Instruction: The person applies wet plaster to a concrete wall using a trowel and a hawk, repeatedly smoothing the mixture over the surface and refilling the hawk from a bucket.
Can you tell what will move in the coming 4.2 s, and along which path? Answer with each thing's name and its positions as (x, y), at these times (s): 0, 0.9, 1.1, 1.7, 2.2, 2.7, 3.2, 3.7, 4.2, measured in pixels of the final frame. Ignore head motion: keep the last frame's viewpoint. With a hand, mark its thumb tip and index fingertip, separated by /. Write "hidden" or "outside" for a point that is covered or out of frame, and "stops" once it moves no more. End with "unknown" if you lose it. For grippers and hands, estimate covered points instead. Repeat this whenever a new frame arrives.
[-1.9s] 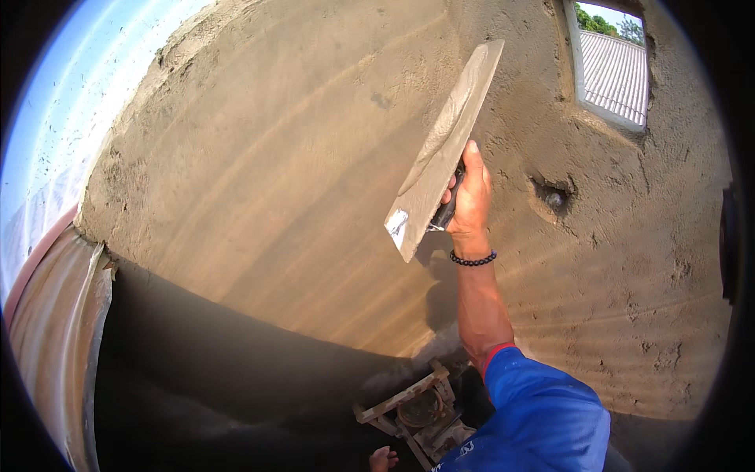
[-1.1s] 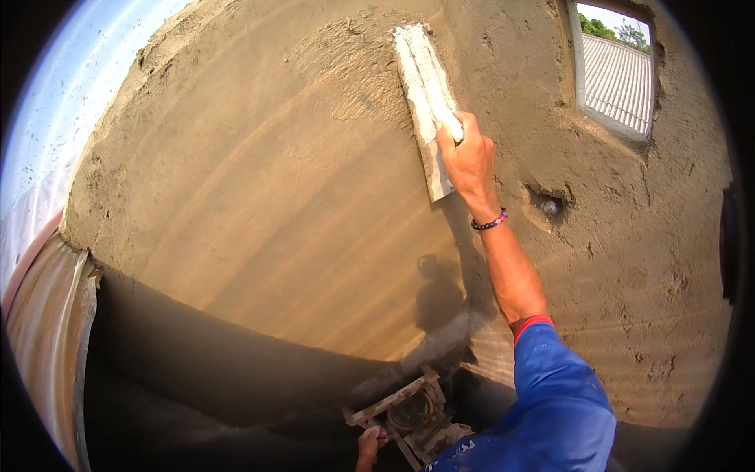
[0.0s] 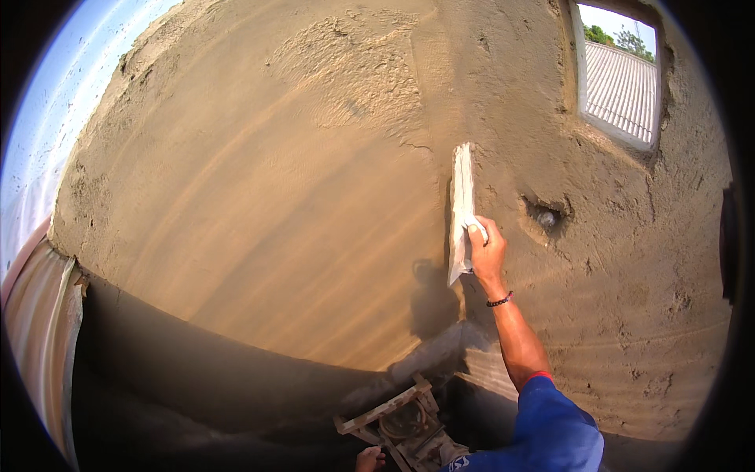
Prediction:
rectangular steel plastering trowel: (461, 215) (434, 90) (426, 35) (437, 37) (320, 230) (444, 132) (452, 122) (463, 257) (462, 172)
left hand: (378, 446)/(384, 446) (377, 443)/(382, 444) (378, 443)/(383, 445) (374, 433)/(377, 434) (375, 427)/(379, 429) (380, 454)/(382, 455) (378, 445)/(381, 446) (381, 459)/(384, 461) (388, 449)/(391, 450)
right hand: (474, 225)/(477, 217) (451, 88)/(445, 96) (435, 28)/(445, 33) (442, 22)/(446, 32) (353, 239)/(354, 218) (443, 146)/(454, 140) (460, 129)/(471, 122) (464, 267)/(472, 258) (467, 186)/(470, 183)

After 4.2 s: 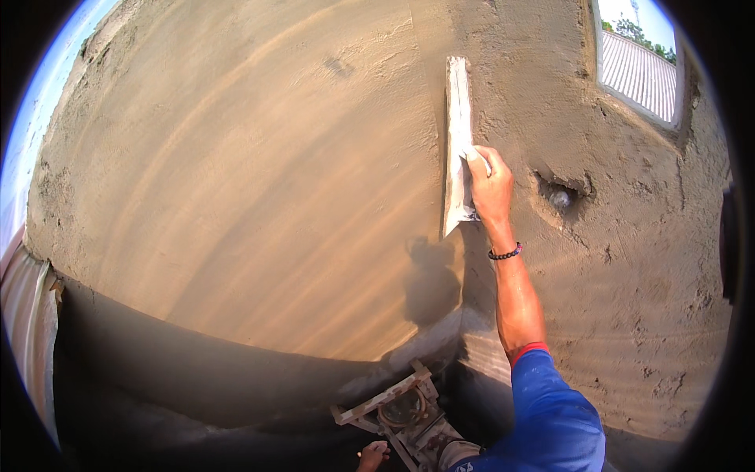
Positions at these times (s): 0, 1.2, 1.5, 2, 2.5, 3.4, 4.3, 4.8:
rectangular steel plastering trowel: (460, 145) (332, 316) (455, 178) (446, 177) (460, 285) (363, 283) (435, 269) (399, 284)
right hand: (466, 160)/(469, 157) (360, 320)/(357, 303) (465, 196)/(473, 189) (456, 200)/(466, 190) (464, 292)/(471, 286) (386, 303)/(388, 284) (440, 285)/(442, 273) (417, 305)/(425, 288)

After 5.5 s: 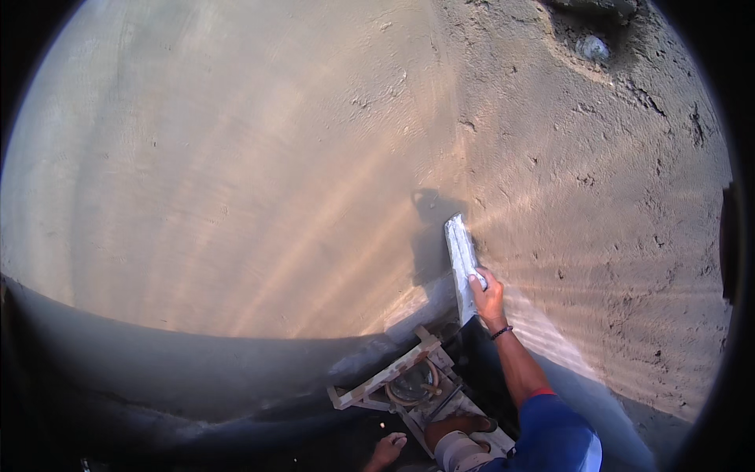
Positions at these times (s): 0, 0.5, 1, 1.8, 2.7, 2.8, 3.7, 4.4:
rectangular steel plastering trowel: (464, 268) (325, 198) (405, 77) (353, 152) (379, 246) (424, 164) (434, 146) (345, 162)
right hand: (471, 273)/(476, 265) (368, 220)/(372, 204) (419, 94)/(430, 88) (386, 176)/(395, 161) (405, 266)/(414, 245) (445, 202)/(460, 185) (440, 166)/(444, 159) (373, 189)/(383, 168)

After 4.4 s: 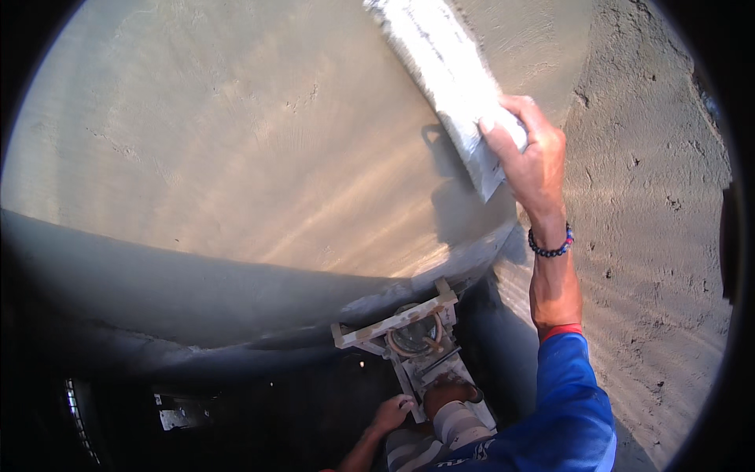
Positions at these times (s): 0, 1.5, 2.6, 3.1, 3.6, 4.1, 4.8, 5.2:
rectangular steel plastering trowel: (454, 80) (516, 217) (528, 122) (567, 43) (568, 58) (442, 69) outside (322, 214)
left hand: (411, 403)/(410, 398) (430, 390)/(428, 383) (421, 385)/(419, 378) (431, 383)/(428, 376) (426, 381)/(425, 372) (422, 388)/(421, 381) (400, 394)/(397, 386) (394, 403)/(390, 392)
right hand: (483, 121)/(494, 102) (520, 229)/(526, 226) (540, 149)/(539, 141) (582, 70)/(584, 69) (581, 81)/(578, 80) (495, 125)/(501, 100) (586, 14)/(583, 18) (355, 233)/(362, 207)

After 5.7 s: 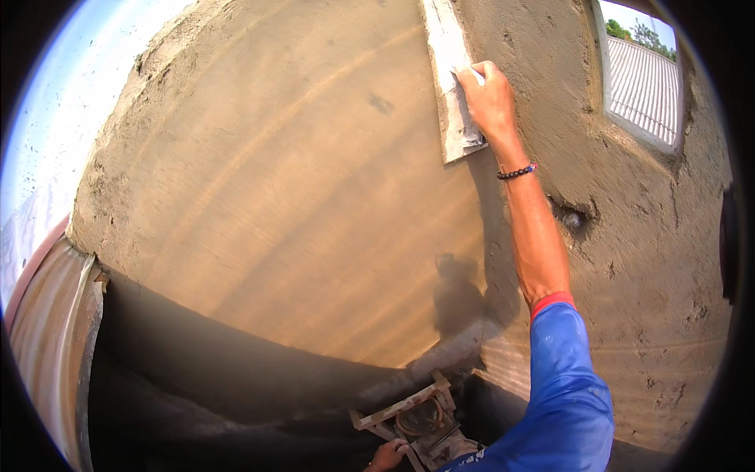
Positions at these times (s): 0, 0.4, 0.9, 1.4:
rectangular steel plastering trowel: (453, 76) (405, 178) (359, 264) (440, 70)
left hand: (409, 446)/(405, 442) (414, 427)/(413, 421) (416, 427)/(414, 423) (398, 451)/(396, 448)
right hand: (459, 71)/(470, 73) (432, 201)/(439, 184) (380, 281)/(384, 262) (444, 59)/(454, 70)

